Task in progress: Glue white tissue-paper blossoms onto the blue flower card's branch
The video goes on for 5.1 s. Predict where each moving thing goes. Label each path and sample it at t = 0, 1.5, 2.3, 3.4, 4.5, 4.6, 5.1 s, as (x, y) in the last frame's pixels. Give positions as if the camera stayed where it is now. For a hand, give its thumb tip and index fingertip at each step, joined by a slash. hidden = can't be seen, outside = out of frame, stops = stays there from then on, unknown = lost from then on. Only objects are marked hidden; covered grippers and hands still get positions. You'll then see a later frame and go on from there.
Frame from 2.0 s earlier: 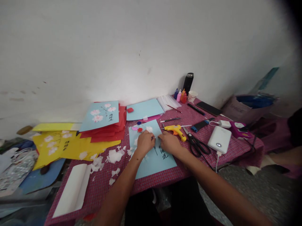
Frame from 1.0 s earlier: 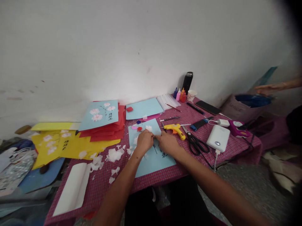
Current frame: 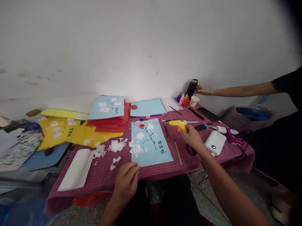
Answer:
yellow hot glue gun: (179, 124) (169, 128) (168, 126) stops
left hand: (136, 171)/(141, 167) (117, 166)/(119, 162) stops
right hand: (181, 132)/(182, 131) (169, 134)/(170, 135) (169, 131)/(170, 133) stops

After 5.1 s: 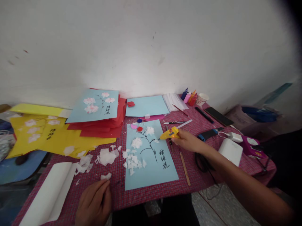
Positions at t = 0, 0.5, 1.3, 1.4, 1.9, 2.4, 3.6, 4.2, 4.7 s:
yellow hot glue gun: (171, 133) (172, 134) (169, 140) (168, 140) (177, 130) (179, 135) (182, 136) stops
white tissue-paper petal: hidden hidden hidden hidden hidden hidden hidden (139, 182) (149, 184)
left hand: (107, 187)/(111, 183) (108, 186)/(111, 183) (108, 188)/(110, 184) (108, 187)/(111, 183) (107, 188)/(110, 184) (107, 189)/(110, 184) (108, 176)/(109, 178) (139, 183)/(138, 182) (146, 187)/(147, 185)
right hand: (172, 139)/(173, 140) (174, 140)/(174, 142) (173, 146)/(176, 145) (171, 147)/(175, 145) (178, 139)/(178, 134) (175, 139)/(178, 142) (168, 186)/(168, 189) (143, 191)/(142, 177) (148, 184)/(150, 186)

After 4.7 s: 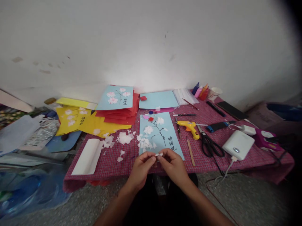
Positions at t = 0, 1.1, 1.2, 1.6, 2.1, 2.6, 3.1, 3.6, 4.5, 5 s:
white tissue-paper petal: (159, 155) (160, 156) (160, 156) (164, 160) hidden hidden hidden (165, 128) stops
left hand: (157, 157)/(157, 157) (159, 156)/(159, 161) (159, 157)/(159, 162) (162, 160)/(162, 166) (160, 138)/(164, 132) (160, 134)/(166, 130) (161, 133)/(167, 130) (143, 135)/(147, 131) (128, 140)/(131, 137) (144, 141)/(144, 132)
right hand: (158, 155)/(159, 158) (161, 158)/(157, 152) (162, 160)/(159, 151) (165, 162)/(164, 164) (172, 124)/(170, 125) (167, 125)/(165, 126) (166, 126)/(165, 128) (169, 122)/(165, 122) (143, 133)/(143, 134) (157, 130)/(156, 132)

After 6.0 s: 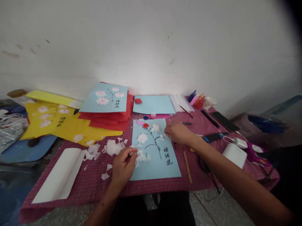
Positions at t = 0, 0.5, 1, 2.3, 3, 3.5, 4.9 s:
white tissue-paper petal: hidden hidden hidden hidden (141, 154) (141, 156) (145, 160)
left hand: (135, 153)/(137, 151) (135, 153)/(137, 152) (135, 154)/(137, 152) (135, 151)/(141, 149) (140, 158)/(142, 150) (139, 156)/(142, 153) (142, 161)/(145, 161)
right hand: (167, 132)/(168, 135) (165, 135)/(167, 136) (164, 135)/(166, 136) (143, 155)/(139, 157) (142, 153)/(144, 153) (141, 157)/(143, 154) (147, 164)/(143, 161)

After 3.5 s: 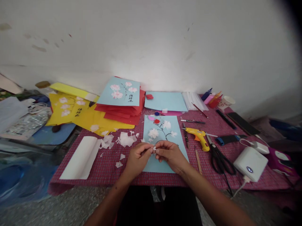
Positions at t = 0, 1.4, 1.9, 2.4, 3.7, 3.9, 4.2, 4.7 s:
white tissue-paper petal: (154, 149) (158, 154) (176, 138) stops
left hand: (152, 149)/(155, 147) (155, 154)/(157, 155) (151, 150)/(154, 149) (150, 151)/(153, 149) (144, 146)/(145, 144) (136, 142)/(137, 140) (140, 145)/(141, 143) (142, 147)/(143, 145)
right hand: (155, 151)/(156, 148) (159, 157)/(156, 155) (178, 141)/(176, 142) (179, 135)/(177, 138) (184, 141)/(180, 140) (170, 148)/(166, 147) (165, 154)/(160, 147) (165, 152)/(163, 152)

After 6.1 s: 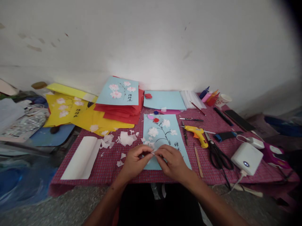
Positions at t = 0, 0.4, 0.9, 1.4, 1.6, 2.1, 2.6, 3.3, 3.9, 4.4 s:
yellow hot glue gun: (197, 132) (197, 132) (197, 132) (197, 132) (197, 132) (197, 132) (196, 131) (195, 130) (208, 135) (198, 140)
white tissue-paper petal: (153, 152) (155, 152) (179, 136) (175, 133) stops
right hand: (158, 156)/(154, 156) (156, 156)/(155, 153) (180, 138)/(179, 140) (178, 135)/(178, 138) (177, 135)/(177, 137) (177, 135)/(177, 135) (198, 136)/(202, 137) (200, 137)/(200, 139) (206, 142)/(207, 144) (194, 147)/(194, 147)

